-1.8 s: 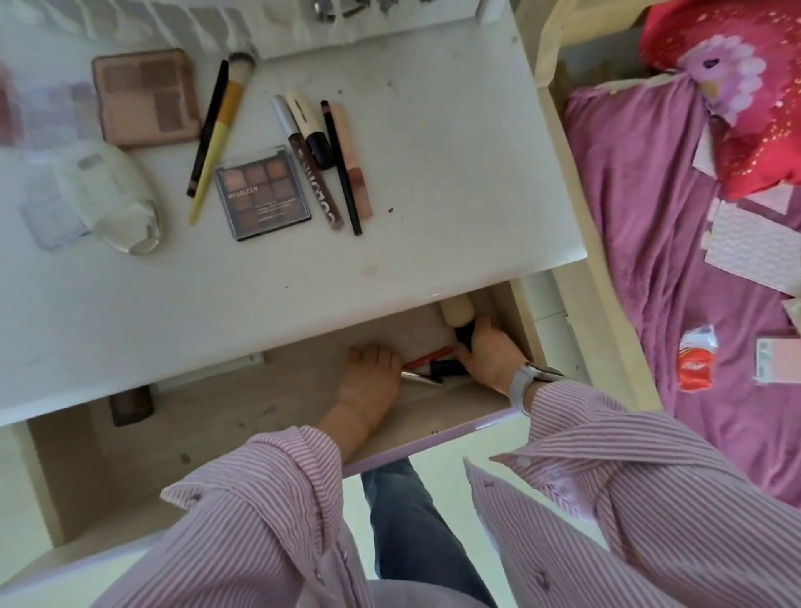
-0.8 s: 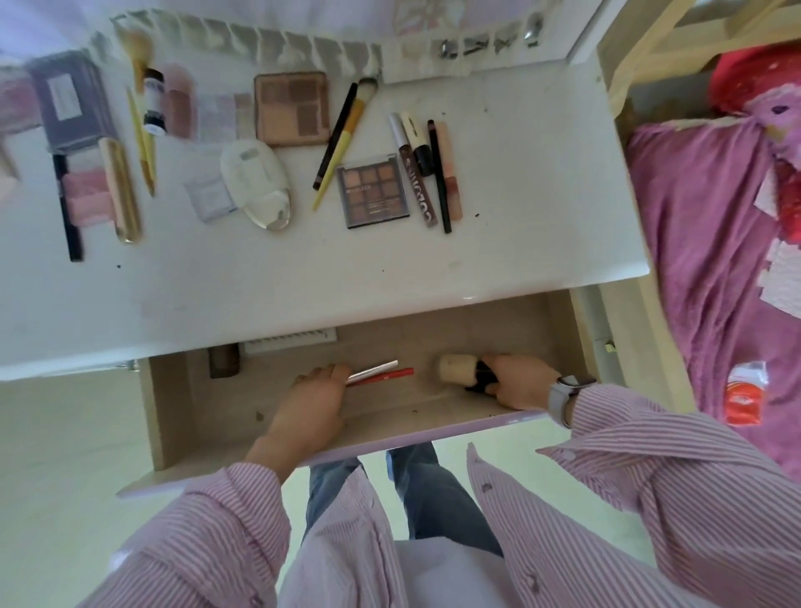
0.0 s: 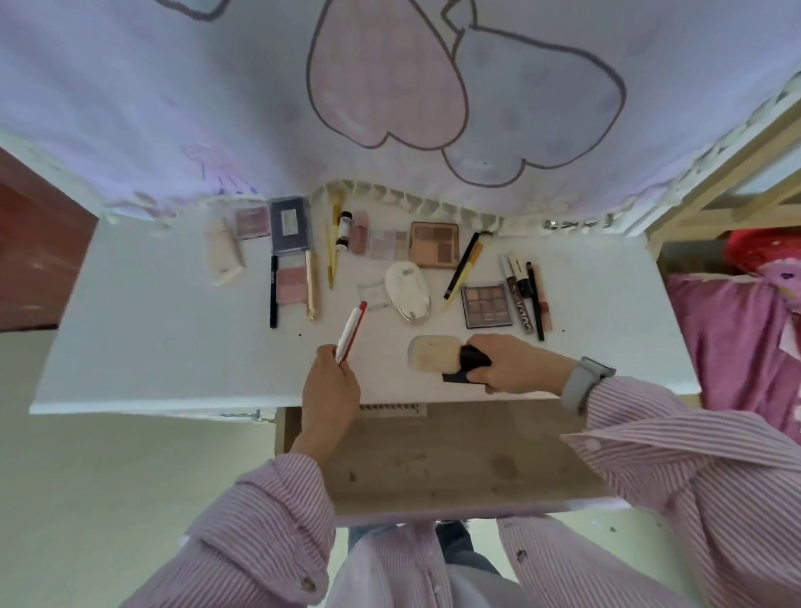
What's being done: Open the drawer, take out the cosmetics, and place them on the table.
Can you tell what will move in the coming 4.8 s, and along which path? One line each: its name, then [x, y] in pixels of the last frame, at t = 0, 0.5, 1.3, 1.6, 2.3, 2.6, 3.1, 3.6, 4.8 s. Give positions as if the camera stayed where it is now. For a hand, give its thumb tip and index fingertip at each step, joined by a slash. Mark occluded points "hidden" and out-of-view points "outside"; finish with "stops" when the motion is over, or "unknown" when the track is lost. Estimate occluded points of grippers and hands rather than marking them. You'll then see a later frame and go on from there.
red cosmetic pencil: [355, 330] [330, 297] [339, 309] stops
silver cosmetic pen: [348, 335] [345, 303] [356, 312] stops
beige foundation bottle with black cap: [444, 355] [383, 309] [374, 309] stops
navy lipstick tube: [459, 377] [398, 322] [402, 328] [506, 312] [551, 274] stops
brown rectangular bottle with black cap: [335, 419] [335, 419] [335, 419] [335, 419] [335, 419] [335, 419] [335, 419] [333, 415] [338, 435]
false eyelash tray: [392, 410] [392, 410] [392, 410] [392, 410] [392, 410] [392, 410] [392, 410] [393, 413] [391, 450]
left hand: [340, 356]/[338, 352] [347, 330]/[335, 307] [359, 363]/[355, 335] [409, 388]/[411, 364] [454, 374]/[440, 346] [453, 376]/[442, 350] [352, 467]/[345, 425] [353, 454]/[345, 421] [328, 448]/[319, 440]
right hand: [463, 372]/[467, 366] [397, 309]/[401, 302] [394, 313]/[396, 278] [509, 311]/[503, 305] [561, 296]/[562, 283] [563, 328]/[559, 304] [430, 462]/[424, 428] [419, 456]/[418, 434] [426, 449]/[427, 435]

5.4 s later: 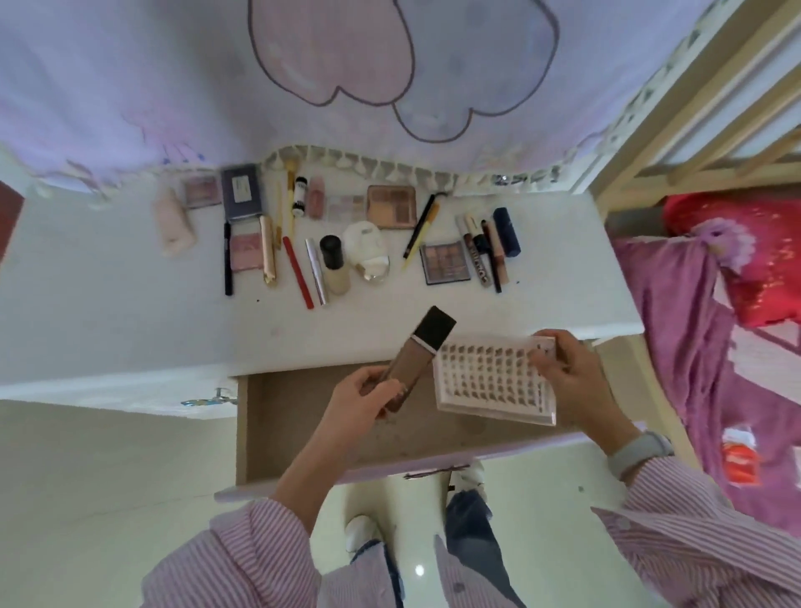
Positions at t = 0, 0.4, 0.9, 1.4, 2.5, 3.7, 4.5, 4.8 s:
wooden drawer with lilac front: [419, 426] [419, 426] [419, 426] [419, 426] [432, 411] [423, 395] [426, 383] [425, 377]
brown rectangular bottle with black cap: [416, 357] [547, 265] [546, 243] [529, 236] stops
false eyelash tray: [494, 377] [616, 256] [590, 249] [569, 236] [563, 231] stops
left hand: [396, 384]/[399, 371] [554, 285]/[540, 281] [547, 257]/[537, 266] [546, 279]/[524, 255] [378, 494]/[378, 475] [379, 430]/[363, 436] [378, 418]/[363, 416] [377, 405]/[362, 362]
right hand: [527, 350]/[524, 344] [642, 275]/[644, 268] [611, 274]/[611, 266] [589, 261]/[597, 243] [516, 482]/[493, 458] [494, 431]/[492, 422] [513, 410]/[509, 398] [508, 392]/[503, 339]

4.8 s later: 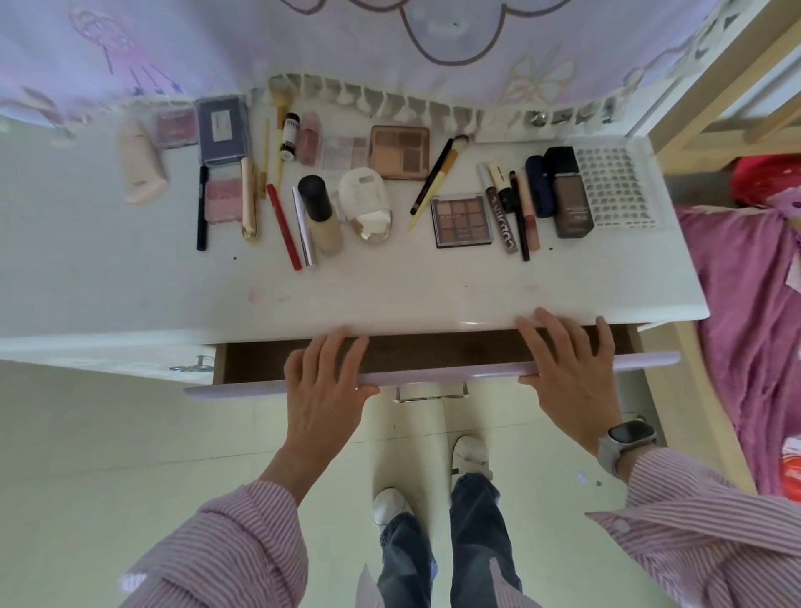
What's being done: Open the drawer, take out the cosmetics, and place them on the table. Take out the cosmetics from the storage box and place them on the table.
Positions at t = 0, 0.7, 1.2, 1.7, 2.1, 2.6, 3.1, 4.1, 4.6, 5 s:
wooden drawer with lilac front: [429, 359] [435, 354] outside hidden hidden hidden hidden hidden hidden hidden
left hand: [372, 387]/[355, 336] [366, 370]/[352, 321] unknown
right hand: [529, 381]/[527, 318] [518, 352]/[515, 308] outside unknown

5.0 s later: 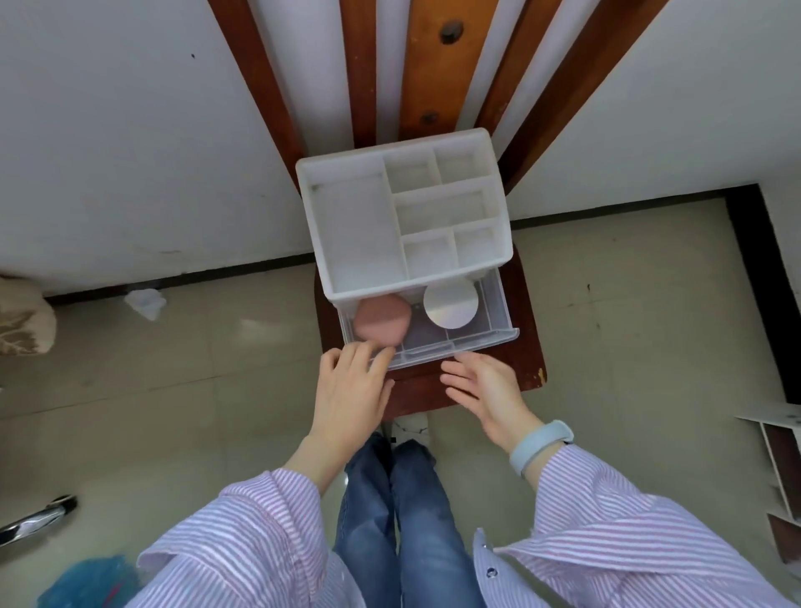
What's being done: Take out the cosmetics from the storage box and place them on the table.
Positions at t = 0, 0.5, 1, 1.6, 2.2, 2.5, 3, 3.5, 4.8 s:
clear plastic organizer drawer: [425, 323] [429, 334] [423, 333] [432, 327] [432, 327] [432, 327] [425, 336] [410, 296] hidden
clear plastic organizer drawer: [407, 303] [407, 303] [407, 303] [407, 303] [407, 303] [407, 303] [407, 303] [407, 303] [425, 333]
pink rounded compact: [382, 320] [382, 320] [382, 320] [383, 349] [384, 378] [338, 381] [244, 404] [259, 396] [345, 403]
round silver powder jar: [451, 302] [451, 302] [442, 325] [481, 336] [460, 360] [368, 400] [250, 433] [259, 418] [358, 414]
left hand: [383, 382]/[384, 353] [375, 387]/[382, 391] [377, 389]/[381, 395] [381, 361]/[394, 316] [397, 359]/[381, 329] [396, 346]/[389, 335] [327, 402]/[300, 357] [337, 399]/[313, 358] [369, 415]/[349, 378]
right hand: [461, 357]/[450, 353] [457, 363]/[455, 346] [441, 345]/[442, 297] [455, 363]/[468, 306] [430, 377]/[454, 307] [378, 413]/[397, 314] [433, 378]/[430, 364] [432, 322]/[425, 303] [451, 364]/[446, 367]

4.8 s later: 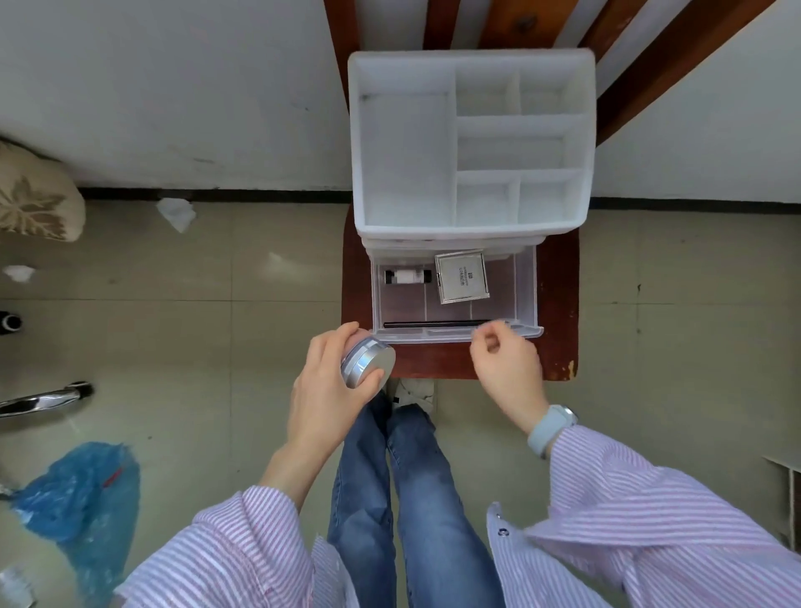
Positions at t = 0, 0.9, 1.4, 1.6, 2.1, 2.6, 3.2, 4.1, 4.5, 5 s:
clear plastic organizer drawer: [456, 296] [454, 298] [454, 298] [454, 298] [454, 298] [454, 298] [454, 298] [446, 264] stops
pink rounded compact: [355, 347] [344, 336] [316, 347] [319, 345] [336, 342] [321, 344] [353, 360] hidden hidden [546, 413]
round silver powder jar: [369, 364] [357, 354] [329, 362] [332, 361] [349, 358] [333, 362] [363, 382] [410, 314] [404, 327] [527, 489]
long black eyebrow pencil: [438, 323] [426, 327] [401, 313] [406, 312] [461, 295] [447, 295] [462, 338] [501, 315] [500, 329] [701, 559]
small white tube with black cap: [408, 276] [408, 276] [378, 310] [376, 303] [449, 268] [428, 275] [441, 318] [537, 281] [558, 294] hidden
square white compact: [462, 276] [462, 276] [462, 276] [462, 276] [462, 276] [459, 274] [467, 308] [492, 295] [493, 305] [676, 485]
left hand: [379, 370]/[364, 325] [367, 360]/[350, 316] [341, 367]/[322, 326] [342, 366]/[326, 325] [360, 364]/[345, 322] [347, 367]/[332, 326] [368, 388]/[367, 349] [407, 320]/[409, 266] [403, 333]/[409, 279] [531, 461]/[621, 426]
right hand: [478, 335]/[472, 337] [450, 328]/[440, 326] [419, 320]/[414, 312] [427, 311]/[421, 288] [483, 298]/[494, 277] [429, 298]/[496, 264] [449, 346]/[491, 306] [495, 329]/[515, 285] [488, 342]/[516, 304] [601, 525]/[674, 504]

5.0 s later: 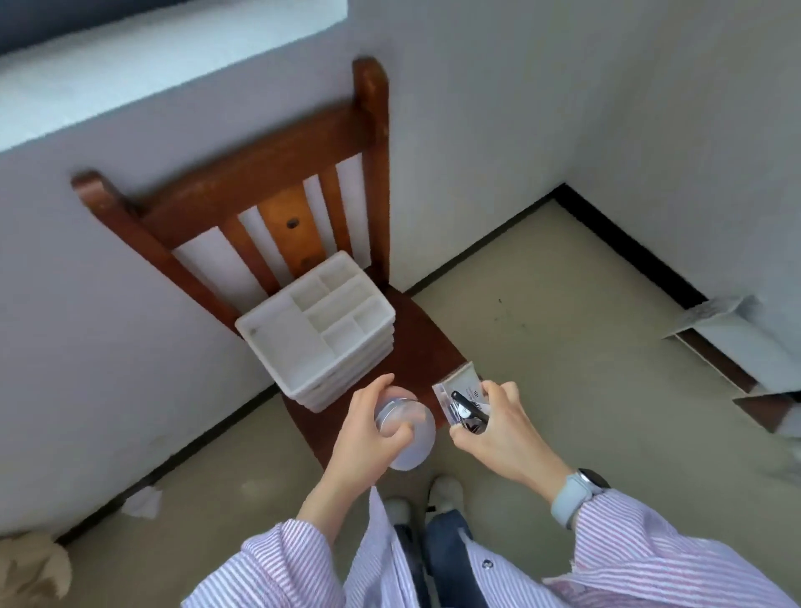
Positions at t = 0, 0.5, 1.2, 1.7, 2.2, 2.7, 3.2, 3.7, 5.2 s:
pink rounded compact: [394, 401] outside hidden hidden hidden hidden hidden hidden hidden
round silver powder jar: [408, 434] outside hidden hidden hidden hidden hidden hidden hidden
long black eyebrow pencil: [471, 406] outside hidden hidden hidden hidden hidden hidden hidden
small white tube with black cap: [469, 417] outside hidden hidden hidden hidden hidden hidden hidden
square white compact: [459, 390] outside hidden hidden hidden hidden hidden hidden hidden
left hand: [409, 425]/[410, 385] outside unknown
right hand: [453, 427]/[474, 398] outside unknown

